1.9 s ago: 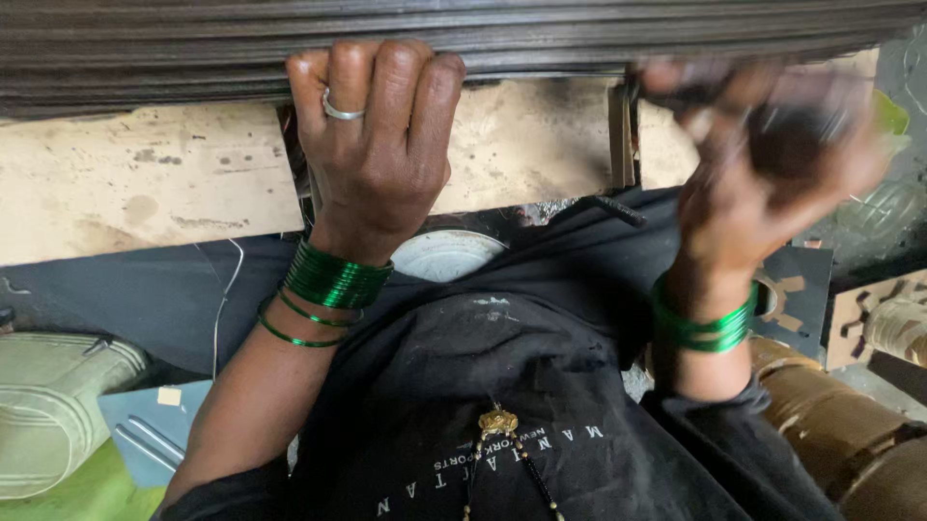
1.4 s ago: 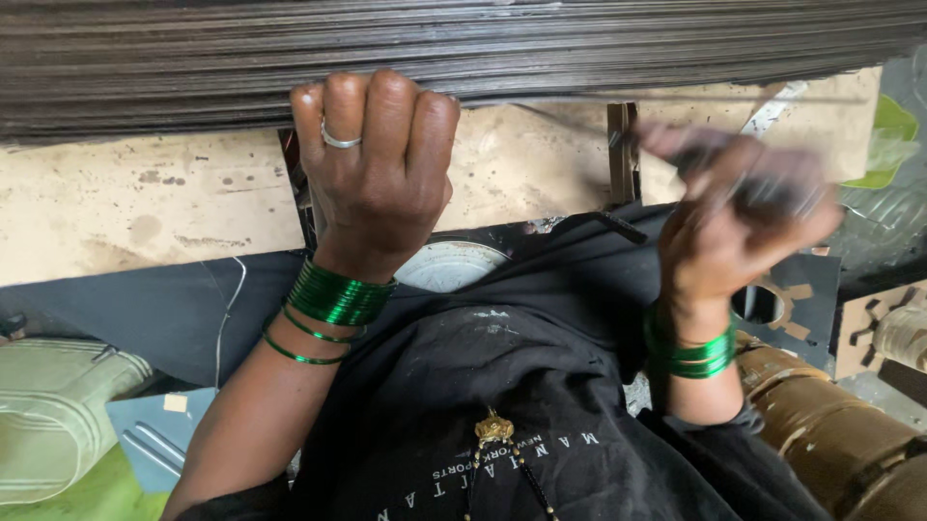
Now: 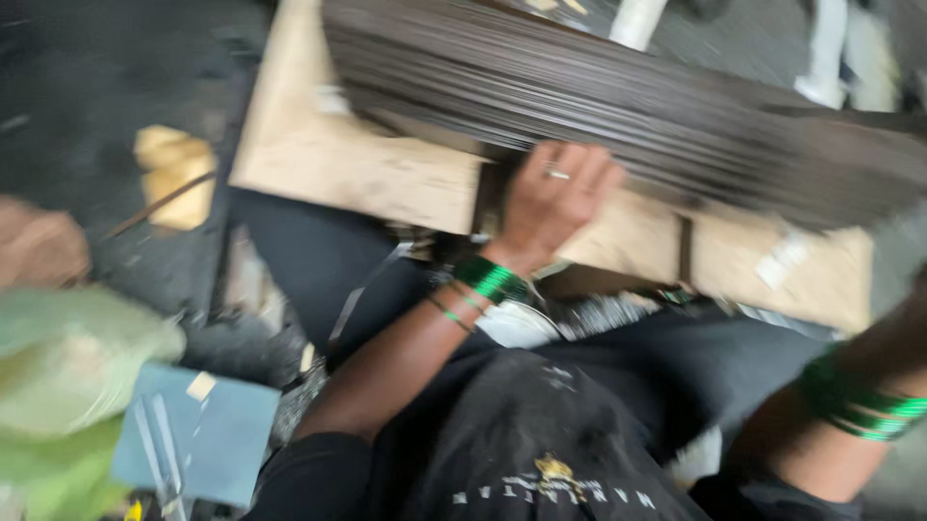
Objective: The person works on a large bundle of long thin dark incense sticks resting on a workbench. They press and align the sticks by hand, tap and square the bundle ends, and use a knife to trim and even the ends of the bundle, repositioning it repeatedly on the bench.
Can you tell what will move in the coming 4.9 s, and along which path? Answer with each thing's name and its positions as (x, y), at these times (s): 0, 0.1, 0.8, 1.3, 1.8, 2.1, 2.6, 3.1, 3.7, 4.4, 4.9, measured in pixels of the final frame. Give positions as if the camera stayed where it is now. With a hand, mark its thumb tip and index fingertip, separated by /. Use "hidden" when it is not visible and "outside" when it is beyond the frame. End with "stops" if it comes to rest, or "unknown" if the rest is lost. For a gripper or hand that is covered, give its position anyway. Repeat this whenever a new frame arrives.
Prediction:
knife with black taped handle: hidden (773, 64) (746, 81) stops
thin grey notched metal strip: hidden hidden (606, 150) (619, 139) (680, 186) (638, 239) (572, 224) (606, 224) (606, 224) (575, 264) hidden
grey notched metal strip with yellow patch: hidden hidden hidden hidden hidden hidden hidden (566, 184) (568, 260) (574, 254) (579, 259)
left hand: (598, 176)/(599, 173) (553, 168)/(560, 162) (427, 142)/(422, 148) (418, 164)/(411, 157) (410, 146)/(402, 153) (462, 228)/(466, 217) (485, 239)/(483, 156) (475, 189)/(474, 165) (395, 264)/(419, 227) (571, 295)/(575, 223) (568, 293)/(570, 234)

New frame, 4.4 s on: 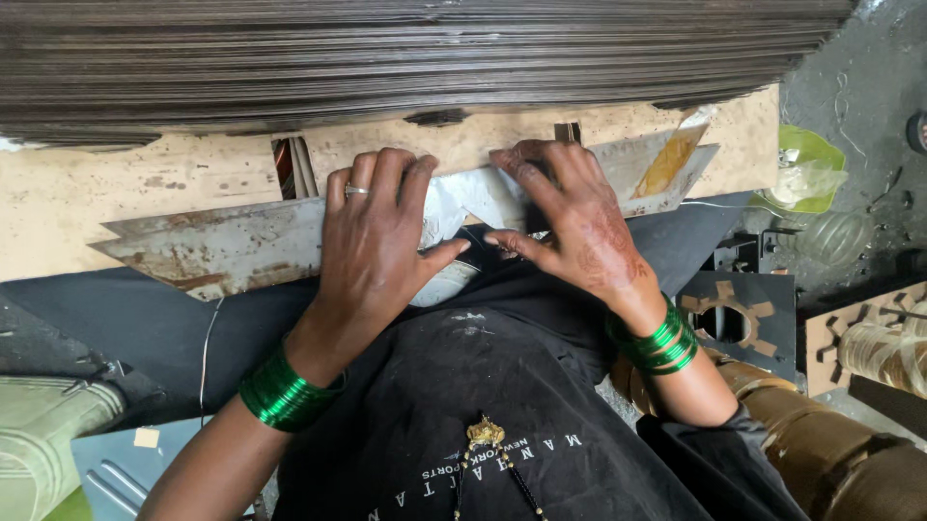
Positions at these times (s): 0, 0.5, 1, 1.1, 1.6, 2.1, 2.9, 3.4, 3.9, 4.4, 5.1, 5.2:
thin grey notched metal strip: (435, 232) hidden hidden hidden hidden hidden (535, 215) (511, 198) (551, 133) (598, 114) (615, 135) (609, 134)
grey notched metal strip with yellow patch: (449, 200) (459, 201) (460, 190) (460, 190) (461, 189) (468, 199) (485, 188) (470, 199) stops
left hand: (460, 250)/(434, 165) (457, 246)/(435, 178) (461, 231)/(427, 170) (459, 232)/(426, 170) (461, 234)/(430, 165) (453, 243)/(446, 193) (443, 242)/(445, 197) (352, 238)/(383, 205) (404, 195)/(424, 148) (440, 152)/(468, 117) (488, 169)/(525, 118) (496, 151)/(530, 116)
right hand: (494, 247)/(499, 156) (507, 242)/(502, 159) (515, 226)/(502, 160) (515, 228)/(501, 159) (508, 231)/(500, 157) (511, 188)/(516, 177) (526, 278)/(518, 231) (726, 253)/(712, 174) (787, 114)/(798, 106) (797, 103)/(815, 103) (812, 103)/(830, 97) (809, 110)/(824, 101)

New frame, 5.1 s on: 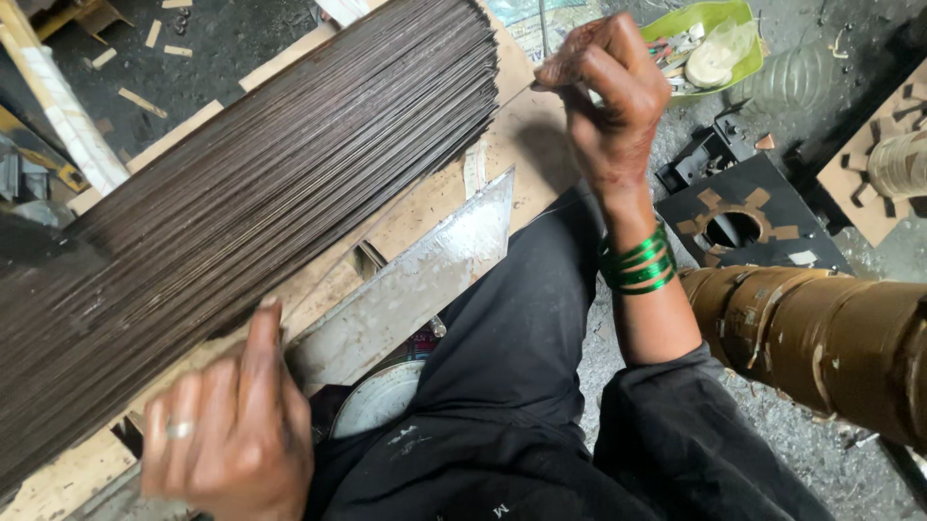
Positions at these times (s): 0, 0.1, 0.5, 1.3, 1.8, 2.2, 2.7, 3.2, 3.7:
knife with black taped handle: (26, 240) (26, 240) (26, 240) (26, 240) (62, 262) (164, 298) (271, 336) (245, 390) (230, 359)
thin grey notched metal strip: (297, 304) (295, 304) (279, 290) (259, 281) (230, 297) (222, 307) (211, 319) (211, 317) (223, 314)
left hand: (262, 356)/(258, 301) (259, 337)/(257, 301) (221, 333)/(209, 327) (213, 319)/(204, 321) (199, 364)/(174, 344) (164, 344)/(165, 355) (144, 359)/(152, 362) (168, 355)/(165, 357) (167, 353)/(167, 359)
right hand: (556, 77)/(553, 72) (561, 81)/(556, 75) (534, 118)/(530, 109) (535, 103)/(509, 86) (174, 173)/(185, 127) unknown

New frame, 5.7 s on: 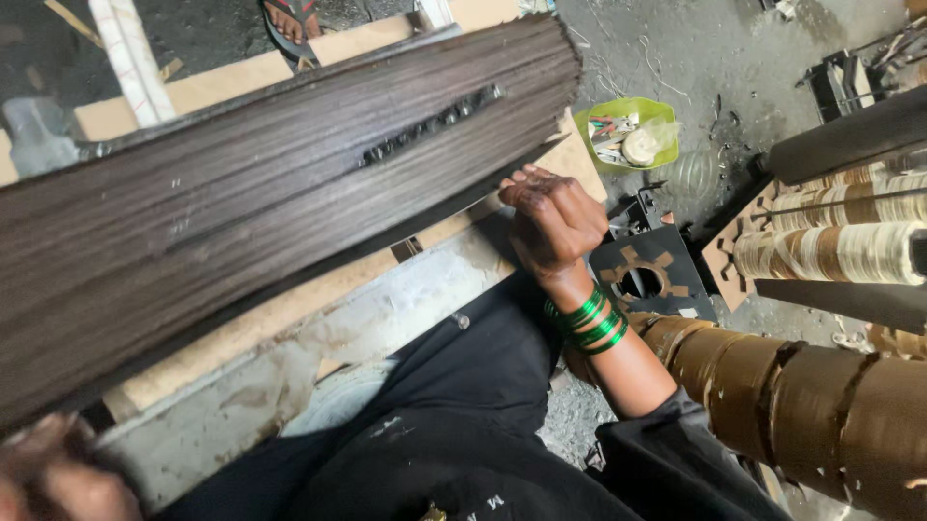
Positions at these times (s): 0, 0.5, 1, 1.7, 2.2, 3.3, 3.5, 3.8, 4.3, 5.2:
thin grey notched metal strip: hidden hidden hidden (218, 288) (218, 288) (154, 327) (158, 328) (157, 337) (132, 338) (195, 348)
grey notched metal strip with yellow patch: (319, 340) (319, 340) (319, 340) (298, 336) (312, 342) hidden hidden hidden hidden hidden
right hand: (510, 174)/(512, 185) (505, 191)/(509, 199) (505, 201)/(493, 190) (342, 352)/(310, 285) (360, 354)/(341, 303) (297, 291)/(309, 280) (309, 286)/(313, 273) (292, 295)/(297, 284) (267, 292)/(255, 284) (380, 277)/(362, 273)

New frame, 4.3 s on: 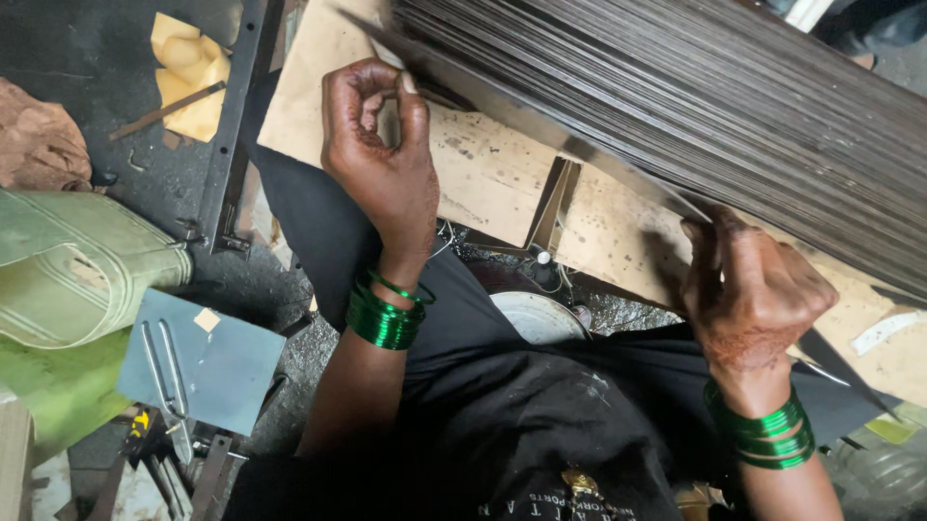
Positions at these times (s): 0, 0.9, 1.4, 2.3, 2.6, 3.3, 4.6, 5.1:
knife with black taped handle: outside outside outside outside (854, 348) outside (815, 338) outside
thin grey notched metal strip: (623, 171) (637, 214) (655, 198) hidden hidden hidden hidden hidden
left hand: (406, 85)/(397, 82) (405, 125)/(398, 127) (425, 116)/(417, 117) (726, 195)/(732, 194) (691, 202)/(708, 210) (679, 201)/(680, 219) (694, 209)/(693, 216) (690, 209)/(699, 201)
right hand: (703, 226)/(721, 216) (763, 294)/(772, 280) (764, 249)/(813, 264) outside (846, 363)/(851, 358) (904, 323)/(885, 319) (793, 378)/(789, 361) outside

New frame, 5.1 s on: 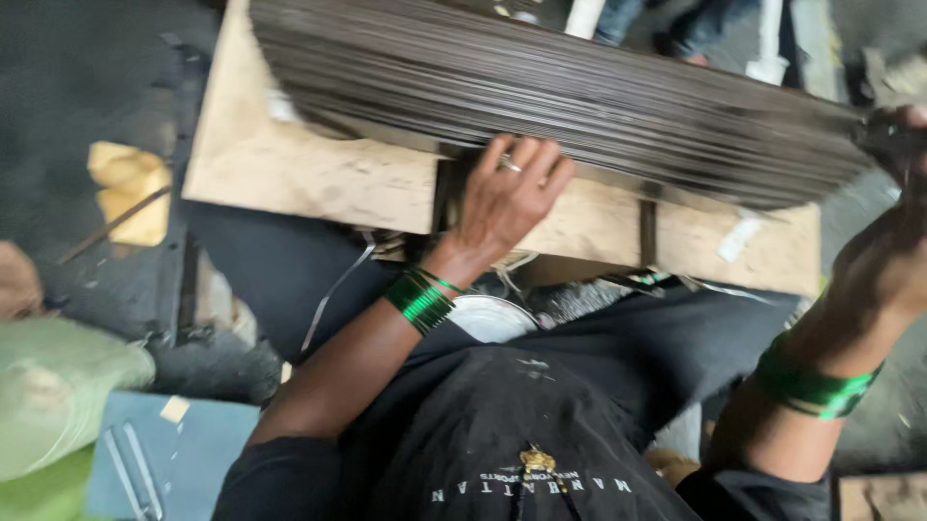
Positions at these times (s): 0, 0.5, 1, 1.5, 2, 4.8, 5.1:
knife with black taped handle: (884, 137) (743, 61) stops
long grey metal strip: hidden hidden hidden hidden hidden (148, 295) (713, 229)
left hand: (557, 177)/(559, 168) (390, 147)/(391, 129) (377, 149)/(372, 169) (388, 153)/(379, 172) (388, 161)/(398, 148) (237, 302)/(157, 278) (437, 326)/(423, 260)
right hand: (905, 153)/(881, 137) (717, 177)/(747, 159) (694, 225)/(690, 220) (689, 223)/(687, 229) (690, 222)/(684, 219) (523, 319)/(518, 302) (691, 343)/(751, 337)

